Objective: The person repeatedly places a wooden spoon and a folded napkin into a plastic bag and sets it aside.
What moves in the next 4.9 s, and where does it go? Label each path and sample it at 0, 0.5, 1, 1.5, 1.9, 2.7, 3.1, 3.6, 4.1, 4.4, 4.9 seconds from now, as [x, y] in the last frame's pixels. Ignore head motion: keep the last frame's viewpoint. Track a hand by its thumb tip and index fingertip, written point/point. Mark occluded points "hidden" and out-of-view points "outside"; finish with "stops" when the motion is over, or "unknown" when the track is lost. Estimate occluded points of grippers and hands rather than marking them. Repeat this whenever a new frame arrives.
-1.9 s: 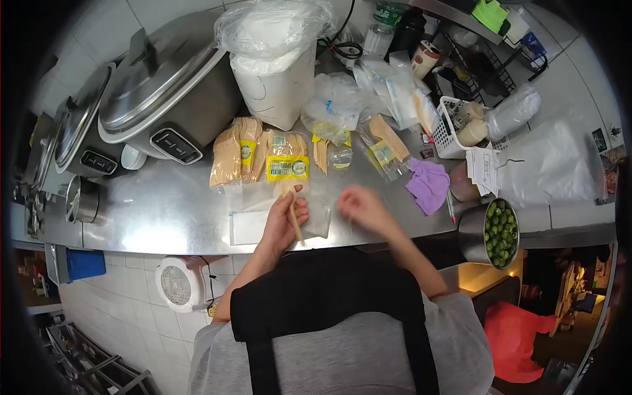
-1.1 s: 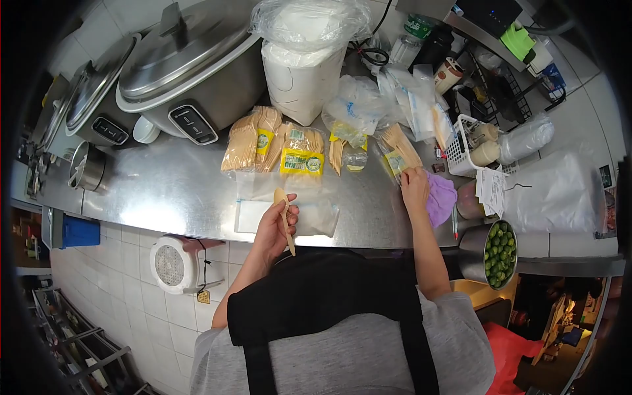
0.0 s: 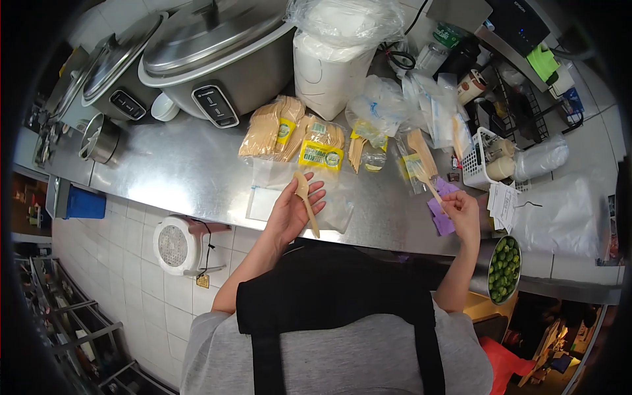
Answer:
wooden spoon: [307, 202] [303, 200] [330, 193] [383, 213] [362, 210] [317, 201] hidden hidden hidden hidden [354, 192]
wooden fork: [430, 186] [301, 199] [330, 193] [383, 213] [362, 210] [317, 201] hidden hidden hidden hidden [354, 192]
clear plastic bag: [299, 202] [299, 202] [299, 202] [300, 203] [299, 202] [323, 187] [325, 157] [314, 150] [336, 180] [346, 169] [351, 204]
folded white napkin: [270, 205] [270, 205] [270, 205] [270, 205] [270, 205] [290, 194] [287, 167] [281, 170] [304, 182] [316, 189] [332, 197]
left hand: [294, 178]/[312, 174] [299, 174]/[306, 174] [311, 164]/[316, 161] [343, 211]/[346, 197] [344, 214]/[344, 205] [327, 163]/[325, 163] [293, 131]/[293, 136] [286, 131]/[284, 137] [321, 168]/[321, 164] [284, 172]/[287, 165] [301, 210]/[300, 214]
right hand: [444, 204]/[442, 200] [326, 219]/[324, 211] [349, 212]/[341, 207] [404, 231]/[398, 233] [380, 219]/[376, 224] [348, 201]/[347, 199] [394, 178]/[394, 162] [382, 176]/[386, 163] [352, 161]/[341, 140] [407, 155]/[409, 153] [399, 215]/[400, 214]

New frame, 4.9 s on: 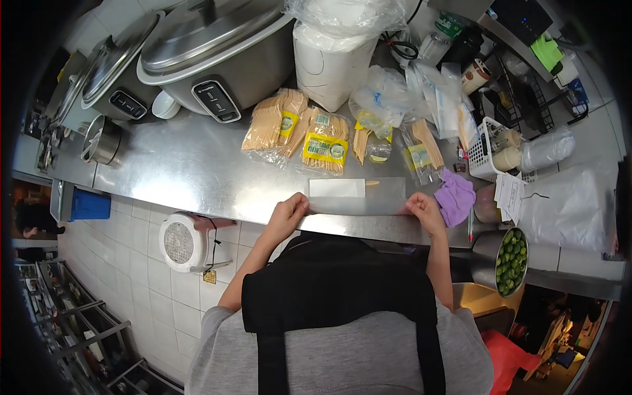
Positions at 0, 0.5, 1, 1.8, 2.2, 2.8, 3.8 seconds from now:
wooden spoon: [359, 184] hidden hidden [340, 199] [357, 202] hidden hidden
wooden fork: [359, 184] hidden hidden [340, 199] [359, 199] hidden hidden
clear plastic bag: [357, 196] [351, 196] [354, 195] [358, 193] [356, 178] [377, 191] [363, 178]
folded white napkin: [337, 190] [329, 199] [336, 195] [328, 203] [338, 204] [381, 179] [364, 199]
left hand: [306, 203]/[305, 208] [302, 196]/[302, 202] [324, 212]/[329, 192] [325, 205]/[330, 192] [339, 194]/[348, 200] [357, 221]/[363, 216] [364, 180]/[371, 179]
right hand: [406, 207]/[406, 206] [399, 188]/[400, 191] [400, 183]/[402, 189] [407, 184]/[405, 180] [380, 162]/[376, 157] [380, 230]/[382, 224] [377, 189]/[381, 197]

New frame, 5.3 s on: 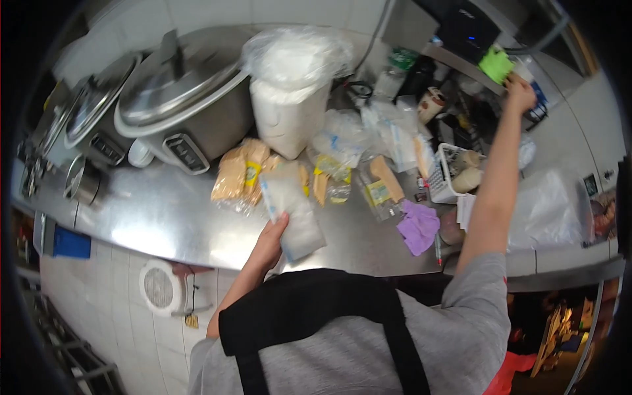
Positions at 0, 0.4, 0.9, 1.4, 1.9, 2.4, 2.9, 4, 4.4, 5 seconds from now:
clear plastic bag: [292, 212] [289, 214] [279, 226] [283, 226] [383, 146] [396, 134] stops
folded white napkin: [301, 232] [295, 234] [283, 247] [292, 243] [390, 163] hidden hidden hidden hidden hidden
clear plastic bag: hidden hidden hidden hidden hidden hidden hidden [356, 156] [384, 186] [321, 246]
left hand: [283, 210]/[293, 209] [275, 210]/[291, 210] [260, 218]/[282, 218] [269, 221]/[287, 219] [283, 232]/[278, 210] [276, 236]/[281, 224] [289, 239]/[295, 228] [353, 200]/[359, 176] [361, 209]/[360, 173] [304, 233]/[305, 234]
right hand: [512, 71]/[512, 75] [325, 193]/[321, 152] [281, 216]/[278, 185] [293, 214]/[305, 189] [402, 161]/[396, 161] [412, 220]/[418, 213] [388, 192]/[393, 191] [363, 160]/[366, 160] [412, 204]/[407, 205] [414, 226]/[421, 221]

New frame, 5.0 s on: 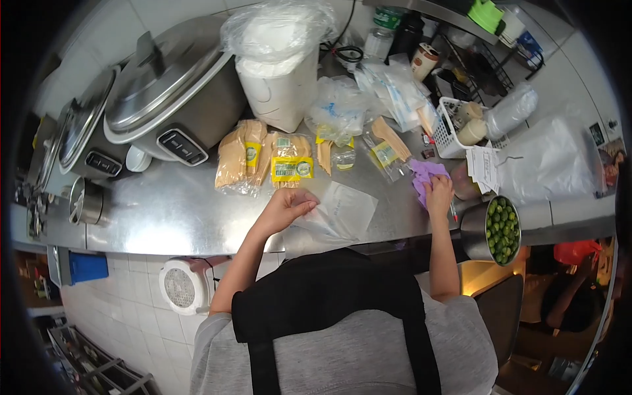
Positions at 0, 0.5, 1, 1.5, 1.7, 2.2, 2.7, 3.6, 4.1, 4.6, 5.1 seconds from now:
clear plastic bag: [334, 214] [318, 227] [271, 226] [274, 228] [285, 226] [310, 212] [316, 214] [264, 181] [271, 186] [264, 192] [263, 196]
left hand: [314, 204]/[316, 205] [303, 208]/[304, 204] [307, 202]/[298, 196] [296, 210]/[289, 193] [297, 207]/[289, 194] [298, 194]/[297, 181] [303, 209]/[321, 201] [276, 233]/[289, 210] [289, 225]/[296, 207] [275, 235]/[282, 227] [268, 228]/[275, 216]
right hand: [425, 184]/[432, 178] [330, 196]/[328, 199] [310, 202]/[316, 200] [315, 210]/[318, 216] [313, 210]/[323, 212] [328, 190]/[344, 187] [347, 179]/[353, 177] [310, 200]/[312, 184] [333, 38]/[335, 36] [280, 31]/[278, 25] [280, 12]/[284, 8]

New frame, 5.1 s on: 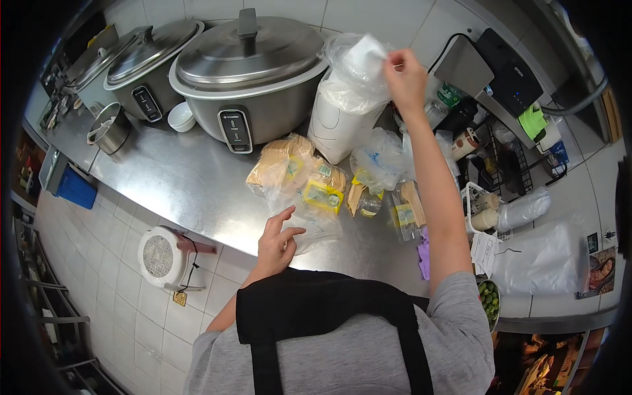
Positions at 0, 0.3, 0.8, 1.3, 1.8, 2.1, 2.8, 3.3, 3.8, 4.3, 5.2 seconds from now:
clear plastic bag: [298, 209] [304, 209] [304, 209] [319, 199] [330, 205] [333, 209] [340, 228] [344, 228] [324, 228] [309, 234] [306, 238]
folded white napkin: [365, 55] [400, 55] [390, 203] [349, 244] [337, 234] [348, 241] [324, 224] [323, 210] [302, 221] [291, 240] [294, 244]
left hand: [290, 239]/[302, 231] [299, 233]/[313, 224] [306, 246]/[317, 239] [315, 223]/[333, 208] [337, 255]/[362, 236] [331, 244]/[354, 219] [354, 268]/[379, 248] [328, 254]/[345, 231] [285, 222]/[292, 206] [302, 276]/[312, 266] [293, 248]/[294, 240]
right hand: [385, 62]/[389, 60] [412, 65]/[419, 62] [397, 216]/[397, 201] [352, 262]/[350, 243] [348, 247]/[344, 239] [350, 247]/[350, 227] [332, 224]/[336, 206] [333, 220]/[336, 197] [327, 233]/[322, 222] [306, 234]/[303, 233] [357, 221]/[359, 223]

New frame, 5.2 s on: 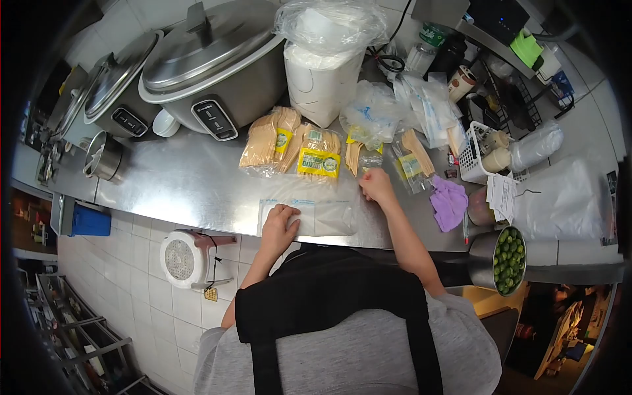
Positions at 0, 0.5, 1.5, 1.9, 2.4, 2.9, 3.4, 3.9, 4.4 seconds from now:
wooden spoon: [362, 170] [362, 162] [306, 213] [305, 213] [316, 200] [300, 208] [386, 208] [370, 215] [336, 201]
wooden fork: hidden hidden [416, 155] [418, 158] [345, 196] [298, 206] [385, 207] [369, 215] [336, 201]
left hand: [296, 222]/[296, 214] [313, 221]/[314, 207] [299, 186]/[318, 187] [301, 193]/[307, 184] [291, 174]/[315, 170] [284, 178]/[294, 180] [311, 182]/[313, 175] [339, 214]/[343, 183] [323, 178]/[325, 175]
right hand: [360, 182]/[363, 183] [362, 178]/[366, 182] [422, 174]/[423, 168] [426, 171]/[430, 173] [361, 213]/[360, 210] [320, 222]/[318, 216] [406, 219]/[400, 220] [388, 224]/[383, 227] [355, 203]/[351, 206]

